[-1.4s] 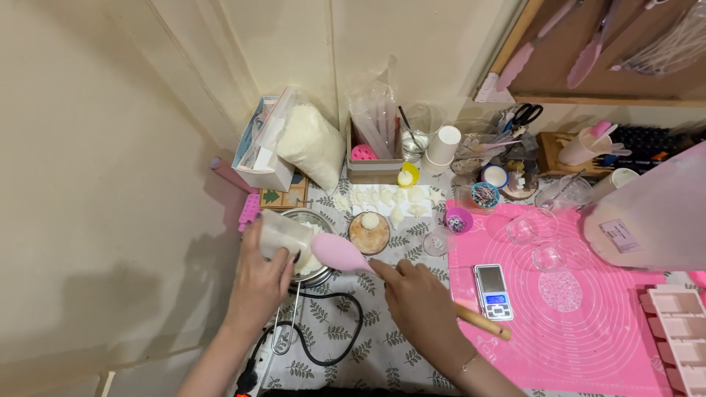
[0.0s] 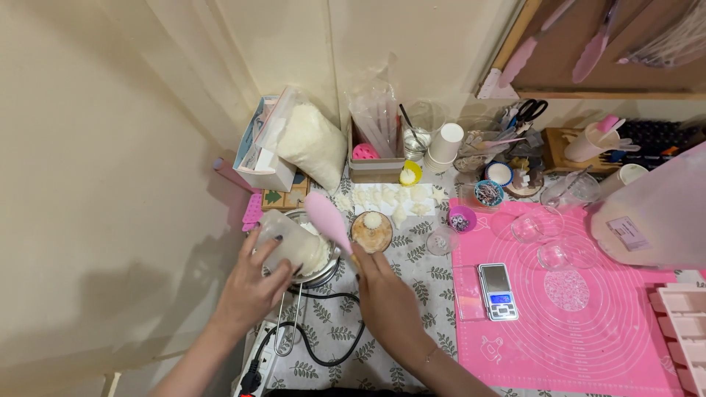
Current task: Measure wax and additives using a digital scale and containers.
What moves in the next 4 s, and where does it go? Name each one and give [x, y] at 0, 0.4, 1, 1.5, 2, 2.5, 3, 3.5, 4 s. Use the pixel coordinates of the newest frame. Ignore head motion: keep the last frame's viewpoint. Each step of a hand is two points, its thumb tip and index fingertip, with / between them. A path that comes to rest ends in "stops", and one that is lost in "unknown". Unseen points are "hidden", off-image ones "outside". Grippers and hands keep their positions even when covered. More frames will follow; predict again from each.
clear plastic measuring cup: [289, 243] [276, 244] [291, 239] [296, 240] [237, 225] [314, 209] [349, 256] [500, 255] [554, 286]
pink silicone spoon with wooden handle: [359, 262] [360, 242] [301, 106] [263, 130] [426, 143] [494, 257] [485, 266] [553, 288] [687, 333]
left hand: [291, 273]/[286, 265] [277, 275]/[268, 265] [286, 279]/[290, 265] [287, 272]/[295, 258] [220, 254]/[218, 253] [262, 209]/[290, 220] [341, 230]/[356, 204] [445, 235]/[449, 264] [516, 285]/[510, 281]
right hand: [358, 281]/[349, 251] [364, 254]/[362, 237] [285, 134]/[280, 117] [262, 156]/[256, 134] [393, 166]/[392, 147] [478, 264]/[477, 254] [470, 269]/[466, 262] [536, 291]/[531, 281] [670, 332]/[659, 319]

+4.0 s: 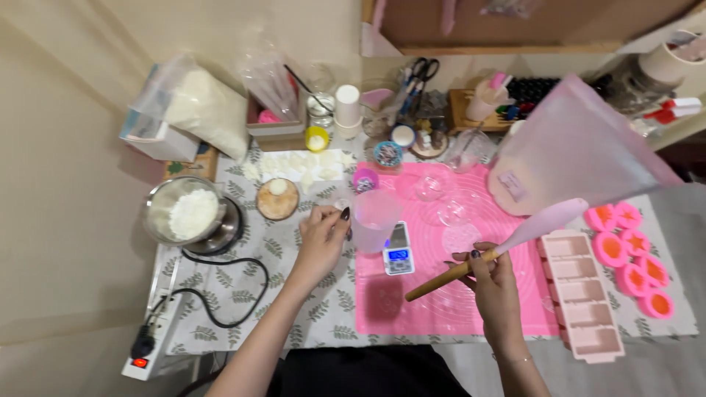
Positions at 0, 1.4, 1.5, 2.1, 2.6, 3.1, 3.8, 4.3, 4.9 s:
clear plastic measuring cup: [374, 221] [395, 223] [395, 224] [396, 231] stops
pink silicone spoon with wooden handle: [491, 255] [517, 263] [516, 264] [508, 264] [509, 263] [514, 268] [511, 264] [511, 269] [516, 273]
left hand: [345, 224]/[346, 222] [374, 230]/[371, 230] [374, 230]/[369, 227] [373, 233]/[371, 226] [399, 253]/[386, 203] [398, 256]/[379, 201] [311, 291]/[283, 276] [383, 264]/[351, 227] [400, 250]/[388, 206]
right hand: [477, 255]/[474, 246] [503, 266]/[499, 256] [503, 267]/[498, 256] [496, 266]/[492, 256] [496, 266]/[491, 256] [502, 270]/[498, 260] [498, 268]/[493, 257] [500, 271]/[494, 264] [505, 274]/[498, 266]

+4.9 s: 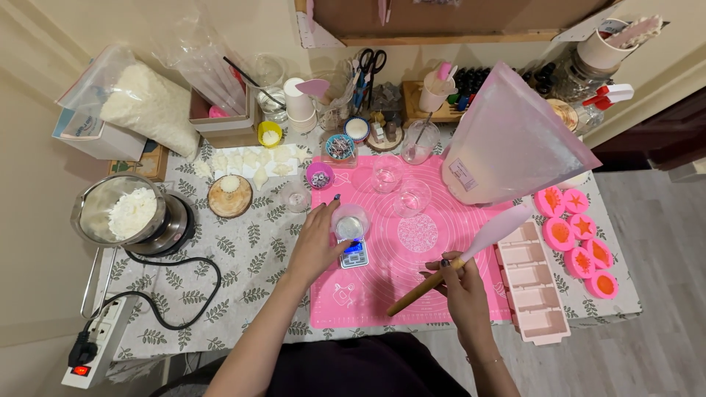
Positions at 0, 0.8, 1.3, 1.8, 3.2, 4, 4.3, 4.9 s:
pink silicone spoon with wooden handle: [459, 262] [385, 252] [225, 256] [233, 242] [333, 237] [313, 175] [306, 180] [287, 186]
left hand: [349, 245]/[336, 200] [351, 311]/[334, 266] [249, 304]/[253, 322] [253, 294]/[256, 314] [315, 297]/[304, 274] [136, 287]/[115, 269] [51, 242]/outside [71, 248]/[13, 230]
right hand: [448, 264]/[442, 256] [379, 259]/[376, 247] [364, 286]/[371, 257] [370, 279]/[370, 253] [321, 264]/[313, 243] [311, 192]/[309, 179] [313, 194]/[315, 180] [288, 198]/[294, 193]

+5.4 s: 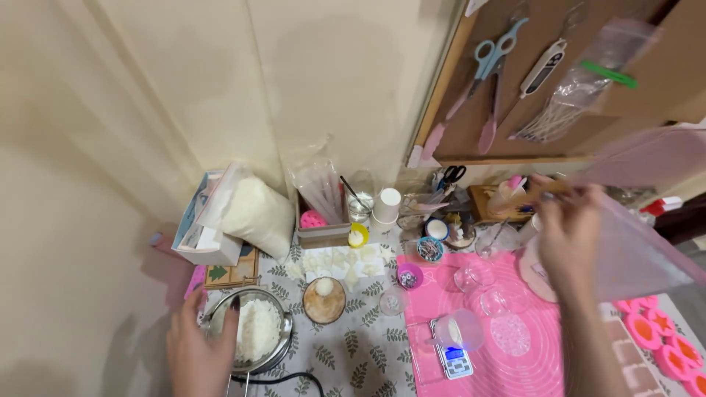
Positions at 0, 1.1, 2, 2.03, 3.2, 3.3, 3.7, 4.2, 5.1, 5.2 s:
pink silicone spoon with wooden handle: [574, 182] [614, 228] outside outside outside outside outside outside outside outside
clear zip bag of white wax flakes: [252, 213] [278, 208] outside outside outside outside outside outside outside outside
left hand: [233, 314]/[196, 291] [264, 191]/[267, 197] outside outside outside outside outside outside outside outside
right hand: [549, 198]/[562, 180] [589, 232]/[607, 227] outside outside outside outside outside outside outside outside

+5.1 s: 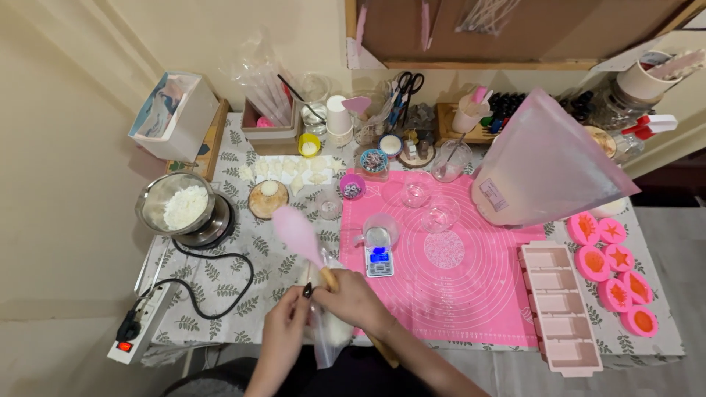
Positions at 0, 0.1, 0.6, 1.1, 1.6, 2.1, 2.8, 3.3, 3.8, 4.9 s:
pink silicone spoon with wooden handle: [329, 277] [318, 287] [321, 274] [335, 265] [313, 280] [321, 272] [345, 250] [352, 251] [345, 300] [351, 272]
clear zip bag of white wax flakes: [328, 314] [324, 322] [311, 319] [313, 312] [303, 319] [308, 315] [284, 300] [274, 288] [278, 284] [287, 290]
left hand: [305, 300]/[311, 299] [304, 305]/[312, 305] [302, 294]/[305, 304] [308, 283]/[319, 289] [308, 298]/[315, 313] [306, 288]/[318, 300] [250, 289]/[250, 304] [253, 286]/[248, 296] [256, 282]/[251, 293] [258, 282]/[278, 260]
right hand: [319, 292]/[326, 294] [313, 298]/[320, 301] [318, 293]/[323, 299] [330, 279]/[327, 283] [309, 298]/[314, 307] [317, 285]/[320, 294] [341, 268]/[356, 271] [369, 272]/[354, 245] [363, 297]/[345, 317] [346, 264]/[349, 274]

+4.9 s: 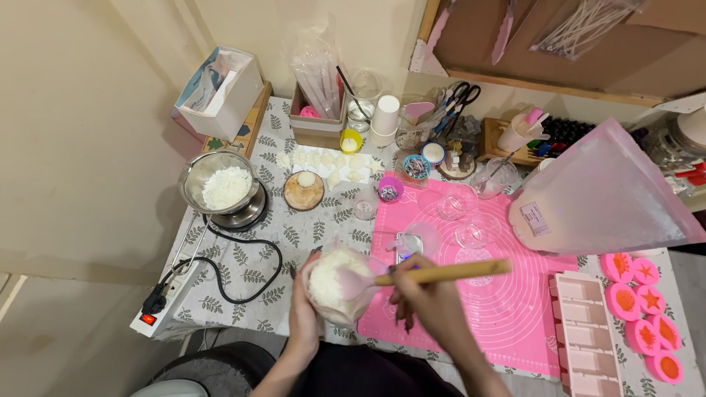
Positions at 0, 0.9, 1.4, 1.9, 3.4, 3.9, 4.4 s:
pink silicone spoon with wooden handle: [403, 278] [399, 284] [400, 285] [412, 278] [420, 275] stops
left hand: [299, 272]/[318, 253] [296, 274]/[317, 255] [294, 273]/[318, 254] [283, 271]/[303, 247] [273, 274]/[292, 236] stops
right hand: [398, 269]/[399, 280] [391, 281]/[390, 288] [396, 281]/[391, 285] [424, 269]/[409, 285] [438, 264]/[419, 268] stops

